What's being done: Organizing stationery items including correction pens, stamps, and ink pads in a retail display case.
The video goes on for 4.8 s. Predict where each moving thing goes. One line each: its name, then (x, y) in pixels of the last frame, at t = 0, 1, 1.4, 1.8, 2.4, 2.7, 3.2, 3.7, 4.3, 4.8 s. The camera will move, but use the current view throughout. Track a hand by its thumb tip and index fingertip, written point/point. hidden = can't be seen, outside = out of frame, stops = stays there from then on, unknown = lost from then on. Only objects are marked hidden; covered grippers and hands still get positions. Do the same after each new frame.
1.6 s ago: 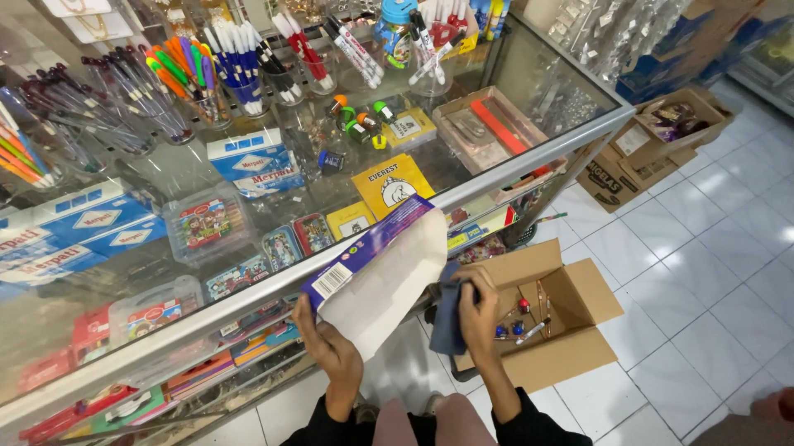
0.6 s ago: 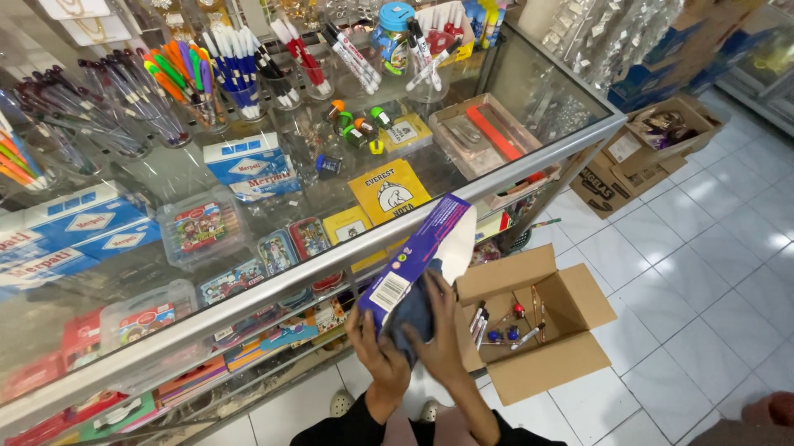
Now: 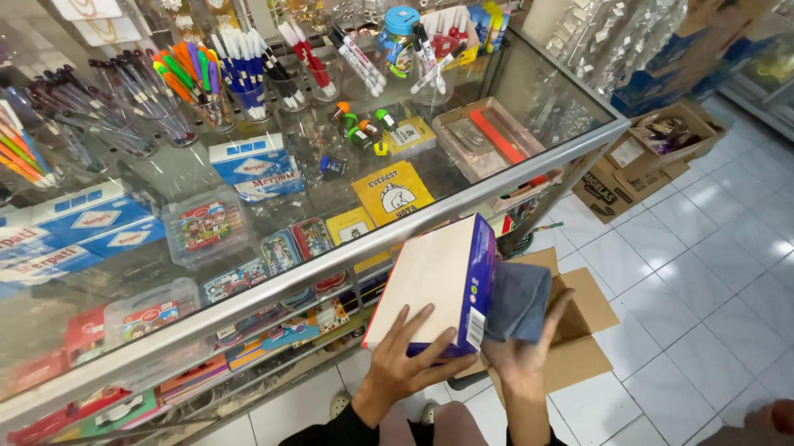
purple and red display box with white interior: (434, 287) (421, 293) (427, 303) (425, 321) (339, 278) (186, 264) (186, 212) (187, 200) stops
blue cleaning cloth: (517, 302) (569, 305) (483, 286) (453, 296) (368, 358) (393, 256) (399, 253) (308, 248) (359, 243) (440, 167)
left hand: (453, 358)/(472, 358) (407, 302)/(393, 272) (409, 317)/(392, 287) (388, 325)/(392, 303) (281, 330)/(279, 307) (175, 386)/(157, 352) (226, 239)/(212, 211) (284, 262)/(286, 250) (317, 226)/(297, 214) (420, 157)/(406, 129)
right hand: (528, 311)/(513, 285) (560, 295)/(559, 285) (460, 303)/(461, 282) (449, 301)/(445, 279) (387, 355)/(373, 339) (412, 252)/(413, 226) (411, 241)/(427, 219) (372, 267)/(402, 223) (385, 266)/(401, 238) (459, 175)/(483, 139)

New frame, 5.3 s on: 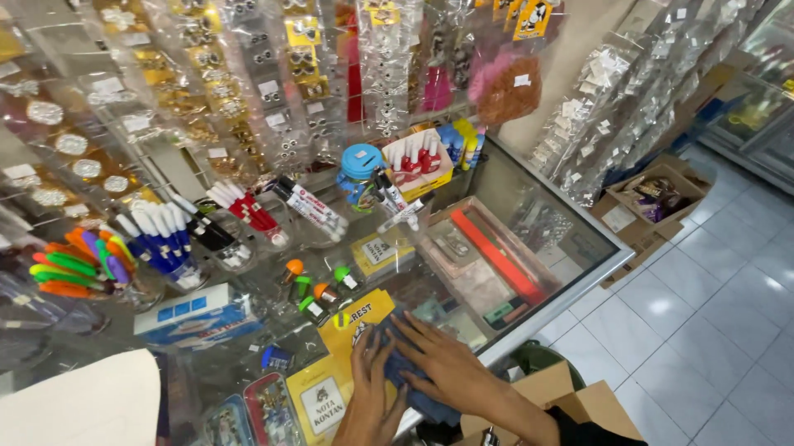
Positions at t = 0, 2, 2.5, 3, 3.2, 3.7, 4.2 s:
blue cleaning cloth: (416, 369) (504, 182) (518, 183) (595, 242) (591, 236) stops
right hand: (405, 378)/(392, 331) (504, 169)/(498, 159) (527, 185)/(521, 165) (603, 239)/(605, 224) (600, 236)/(605, 229) (598, 232)/(601, 229) (602, 229)/(609, 231)

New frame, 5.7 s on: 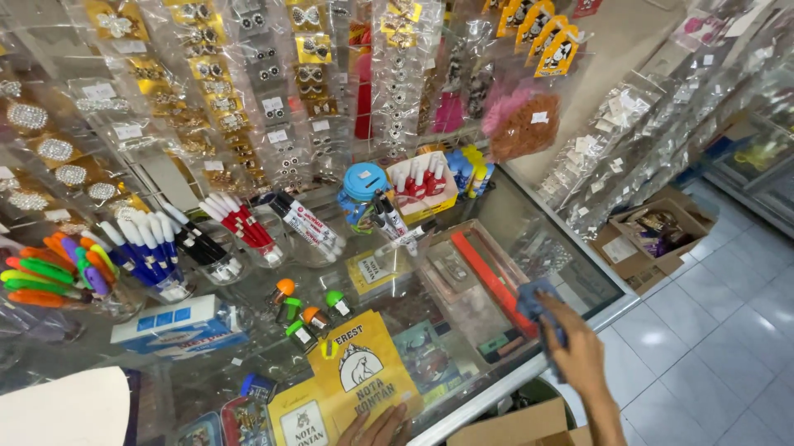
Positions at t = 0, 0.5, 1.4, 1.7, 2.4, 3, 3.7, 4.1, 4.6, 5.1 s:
blue cleaning cloth: (540, 310) (645, 275) (362, 396) (365, 399) (375, 411) (342, 422) (346, 444) (371, 434) (366, 415) (369, 424)
pack of blue- and yellow-capped glue bottles: (469, 171) (469, 171) (469, 171) (469, 171) (469, 171) (469, 171) (469, 171) (469, 171) (474, 174) (488, 196)
pink-capped glue bottle: (499, 179) (499, 179) (499, 179) (499, 179) (499, 179) (499, 179) (499, 179) (499, 179) (493, 173) (512, 194)
open brown cardboard box: (521, 427) (521, 427) (521, 427) (521, 427) outside outside outside outside stops
left hand: (400, 435)/(406, 420) outside/(418, 431) outside/(358, 429) outside/(358, 430) outside/(369, 429) outside/(353, 429) outside outside/(369, 431) outside/(359, 413) outside/(361, 418)
right hand: (541, 321)/(539, 298) (641, 271)/(649, 272) (368, 433)/(364, 402) outside/(372, 424) outside outside outside (611, 352)/(601, 336) (477, 210)/(466, 196) (492, 243)/(484, 221)

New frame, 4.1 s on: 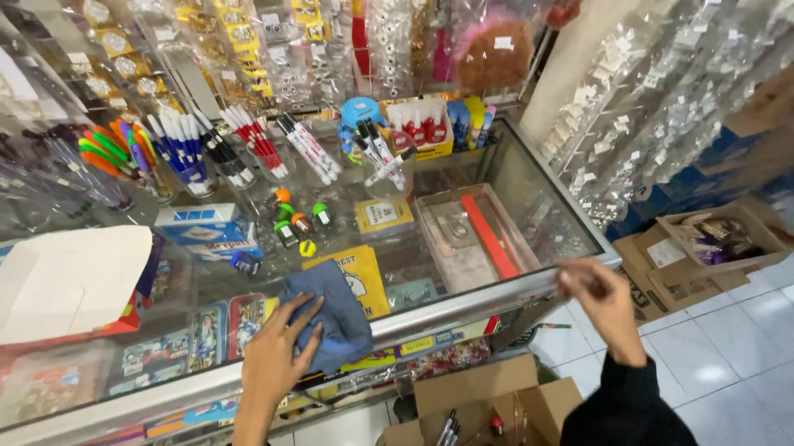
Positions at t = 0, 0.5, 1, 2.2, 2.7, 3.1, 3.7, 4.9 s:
blue cleaning cloth: (329, 316) (333, 309) (330, 312) (297, 316) (192, 332) (182, 332) stops
pack of blue- and yellow-capped glue bottles: (470, 124) (470, 115) (476, 132) (334, 279) (220, 294) (213, 296) (234, 295) (220, 294)
pink-capped glue bottle: (486, 124) (487, 112) (498, 130) (366, 279) (244, 305) (246, 290) (264, 292) (251, 293)
left hand: (318, 327)/(319, 301) (320, 325)/(322, 297) (317, 325)/(319, 296) (268, 362)/(277, 330) (166, 398)/(180, 339) (237, 345)/(186, 280) (251, 340)/(222, 277) (242, 347)/(222, 280)
right hand: (563, 279)/(558, 265) (470, 151)/(461, 136) (477, 181)/(470, 157) (343, 325)/(332, 306) (229, 354)/(225, 328) (269, 308)/(268, 289) (268, 318)/(277, 296) (213, 326)/(197, 303)

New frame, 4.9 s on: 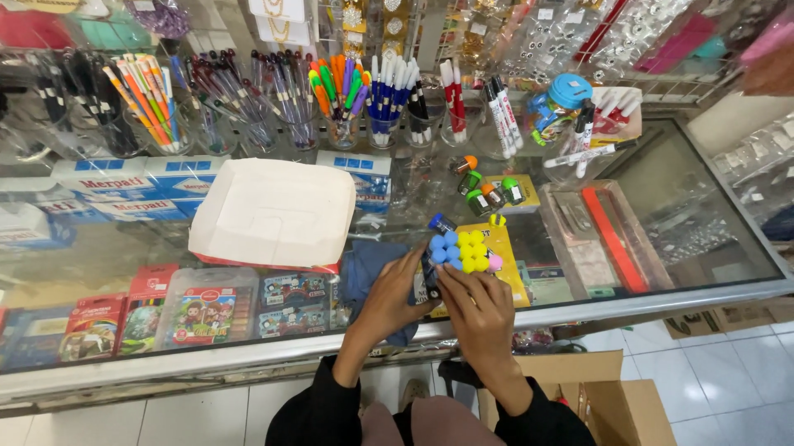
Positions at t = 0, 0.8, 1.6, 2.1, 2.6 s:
pink-capped glue bottle: (494, 264) (498, 266) (520, 263) (488, 283) (480, 280)
left hand: (437, 308)/(425, 239) (475, 313)/(419, 218) (476, 297)/(448, 223) (475, 296)/(450, 225) (469, 300)/(446, 225)
right hand: (443, 287)/(442, 263) (516, 277)/(525, 245) (520, 267)/(526, 252) (483, 293)/(493, 274) (479, 293)/(487, 278)

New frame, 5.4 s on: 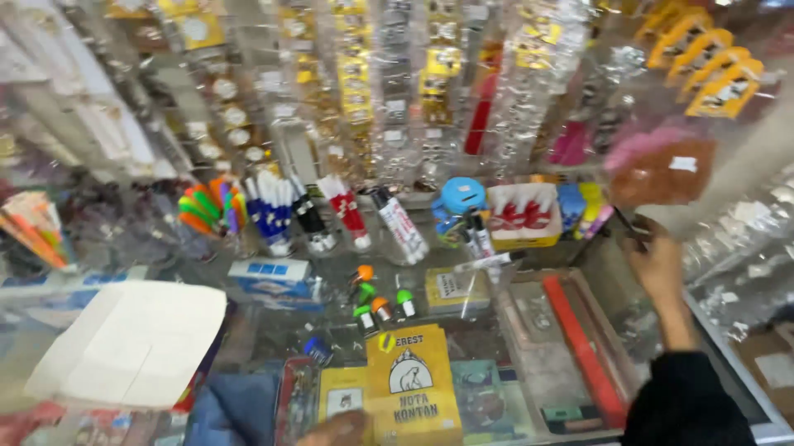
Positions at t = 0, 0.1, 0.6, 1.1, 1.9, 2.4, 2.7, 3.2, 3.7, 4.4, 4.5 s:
purple and red display box with white interior: (130, 347) (130, 347) (130, 347) (130, 347) (130, 347) (130, 347) (130, 347) (130, 347) (140, 354) (258, 403) (279, 411)
blue cleaning cloth: (236, 409) (215, 430) outside (538, 427) (551, 287) (711, 386) (645, 393) (509, 409) (453, 410) stops
small blue-capped sharpener: (318, 351) (318, 351) (318, 351) (318, 351) (318, 351) (318, 351) (318, 351) (318, 351) (294, 349) (203, 385) (197, 377)
right hand: (617, 240)/(631, 213) (624, 263)/(640, 241) outside/(359, 433) (513, 445)/(511, 406) (540, 289)/(542, 260) (689, 380)/(717, 380) unknown

